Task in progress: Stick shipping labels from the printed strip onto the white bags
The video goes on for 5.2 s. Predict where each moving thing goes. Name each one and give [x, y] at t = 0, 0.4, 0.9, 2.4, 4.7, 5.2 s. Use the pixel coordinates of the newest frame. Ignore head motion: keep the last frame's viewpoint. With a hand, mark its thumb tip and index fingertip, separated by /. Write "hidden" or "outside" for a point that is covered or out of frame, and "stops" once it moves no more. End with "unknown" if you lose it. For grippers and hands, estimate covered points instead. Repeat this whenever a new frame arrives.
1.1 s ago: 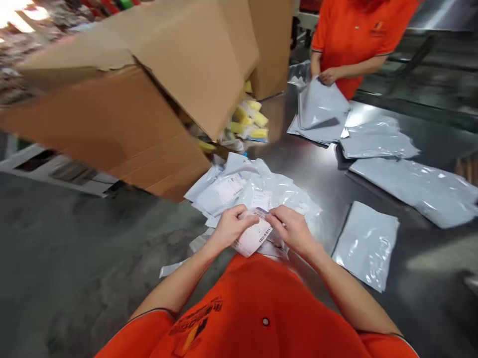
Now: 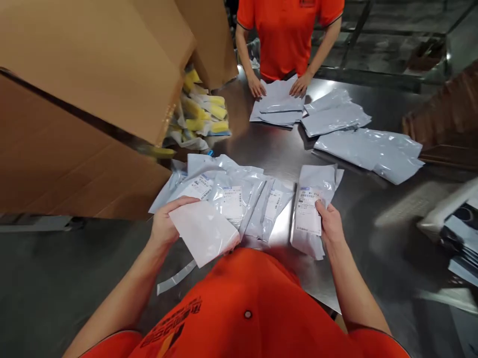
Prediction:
strip of printed shipping labels: [203, 231] [92, 250] [150, 245] [224, 206] [205, 199] [205, 202]
white mailer bag: [314, 209] [221, 210] hidden hidden hidden hidden
white mailer bag: [336, 119] [336, 119] [336, 119] [336, 119] [323, 118] [337, 114]
shipping label: [307, 211] [218, 208] hidden hidden hidden hidden
left hand: [196, 211]/[196, 205] [60, 220]/[50, 212] [104, 237]/[99, 226] [225, 196]/[223, 206] [205, 196]/[208, 204] [206, 198]/[207, 206]
right hand: [314, 201]/[311, 199] [232, 203]/[244, 184] [157, 235]/[163, 230] [318, 134]/[315, 136] [299, 122]/[302, 123] [317, 127]/[322, 125]

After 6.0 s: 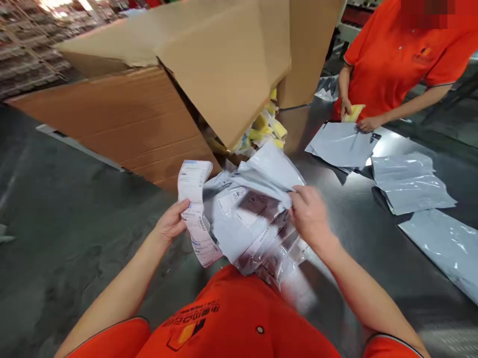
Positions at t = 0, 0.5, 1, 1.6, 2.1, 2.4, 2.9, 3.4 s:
strip of printed shipping labels: [196, 209] [202, 218] [213, 234] [199, 257] [173, 243] [198, 235] [188, 265] [224, 261]
white mailer bag: [270, 173] [318, 222] [237, 205] stops
left hand: [196, 201]/[196, 197] [199, 228]/[208, 226] [202, 249]/[207, 252] [205, 241]/[196, 246] [169, 247]/[178, 245] [189, 244]/[199, 243] [199, 245]/[206, 236] [212, 267]/[208, 268]
right hand: [290, 204]/[284, 203] [328, 250]/[333, 231] [226, 227]/[235, 204] [207, 244]/[213, 247] [244, 197]/[253, 181] [217, 206]/[223, 198] [208, 244]/[215, 249] [385, 271]/[385, 264]

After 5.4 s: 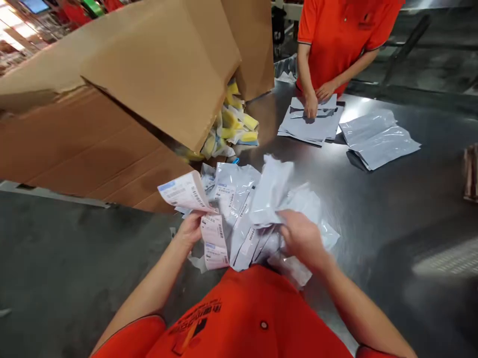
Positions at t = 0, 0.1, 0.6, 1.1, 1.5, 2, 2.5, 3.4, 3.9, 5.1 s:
strip of printed shipping labels: [200, 214] [187, 214] [233, 243] [208, 266] [212, 275] [183, 256] [213, 250] [237, 272] [234, 251] [206, 244]
white mailer bag: [270, 191] [243, 206] [247, 222] [247, 222] [247, 222] [247, 222] [247, 222] [247, 222] [247, 222] hidden
white mailer bag: hidden hidden hidden hidden hidden hidden hidden [331, 179] [331, 179] [234, 244]
shipping label: hidden hidden hidden hidden hidden hidden hidden [267, 237] [308, 237] [309, 238]
left hand: [213, 211]/[211, 208] [202, 216]/[199, 213] [226, 242]/[231, 242] [205, 274]/[208, 229] [214, 262]/[208, 267] [188, 270]/[196, 264] [210, 261]/[218, 255] [232, 281]/[235, 273] [224, 259]/[224, 256] [198, 258]/[208, 254]
right hand: [285, 224]/[279, 217] [261, 235]/[255, 232] [266, 268]/[268, 237] [214, 254]/[227, 262] [218, 266]/[221, 267] [247, 212]/[254, 204] [235, 221]/[237, 204] [294, 225]/[292, 224] [306, 238]/[326, 225] [236, 247]/[232, 244]

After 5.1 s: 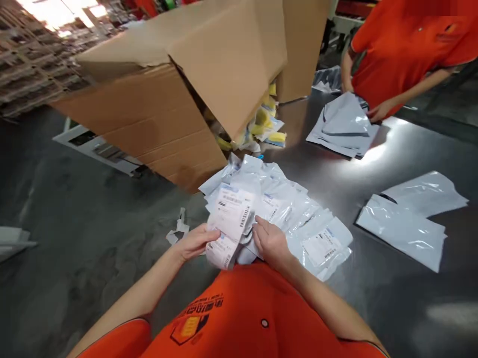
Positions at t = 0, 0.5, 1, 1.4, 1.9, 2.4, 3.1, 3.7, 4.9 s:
strip of printed shipping labels: [228, 224] [223, 222] [218, 220] [197, 221] [197, 242] [211, 235] [214, 216] [235, 205] [226, 238]
white mailer bag: [252, 231] [234, 203] [241, 194] [236, 196] [236, 196] [236, 196] [236, 196] [236, 196] hidden
white mailer bag: [402, 232] [402, 232] [402, 232] [402, 232] [402, 232] [402, 232] [402, 232] [400, 224] [279, 198]
shipping label: hidden hidden hidden hidden hidden [236, 215] [255, 216] [270, 217] hidden
right hand: [255, 233]/[250, 230] [237, 172]/[239, 167] [246, 156]/[255, 158] [240, 201]/[241, 189] [205, 223]/[220, 228] [232, 208]/[239, 210] [238, 206]/[241, 189] [388, 223]/[384, 214] [241, 222]/[245, 227]

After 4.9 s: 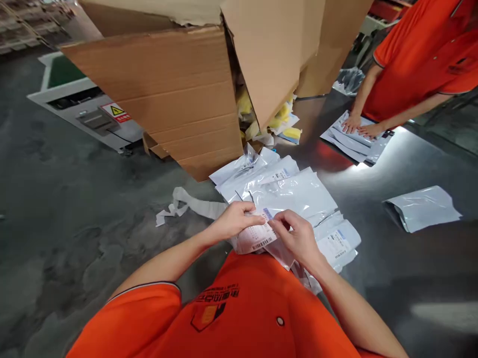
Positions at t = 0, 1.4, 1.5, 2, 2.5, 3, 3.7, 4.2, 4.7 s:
strip of printed shipping labels: [255, 234] [271, 202] [275, 196] [245, 190] [241, 197] [256, 210] [252, 222] [257, 223] [231, 185]
white mailer bag: [424, 208] [431, 202] [422, 195] [262, 220] [276, 212] [291, 204] stops
left hand: [266, 219]/[252, 223] [278, 195]/[273, 202] [275, 196]/[269, 202] [237, 195]/[237, 200] [241, 197]/[244, 201] [246, 218]/[248, 224] [260, 212]/[249, 218] [262, 218]/[250, 221] [225, 206]/[228, 200]
right hand: [274, 219]/[274, 224] [420, 206]/[413, 205] [430, 199]/[423, 197] [280, 215]/[275, 217] unknown

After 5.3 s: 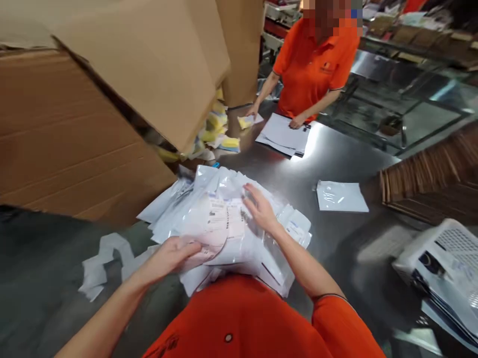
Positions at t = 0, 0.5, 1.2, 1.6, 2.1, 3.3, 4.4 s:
strip of printed shipping labels: [203, 234] [217, 222] [178, 246] [183, 263] [204, 262] [152, 248] outside
white mailer bag: [341, 196] [344, 190] [215, 234] [215, 234] [215, 234] hidden hidden
shipping label: hidden hidden hidden hidden [241, 217] [184, 197] hidden
left hand: [204, 244]/[205, 253] [225, 225]/[222, 230] [171, 271]/[177, 267] [177, 271]/[186, 232] unknown
right hand: [248, 199]/[246, 187] [325, 196]/[328, 201] [223, 253]/[216, 222] [197, 250]/[208, 253] [252, 207]/[255, 206] [187, 195]/[196, 188] outside/[144, 356]

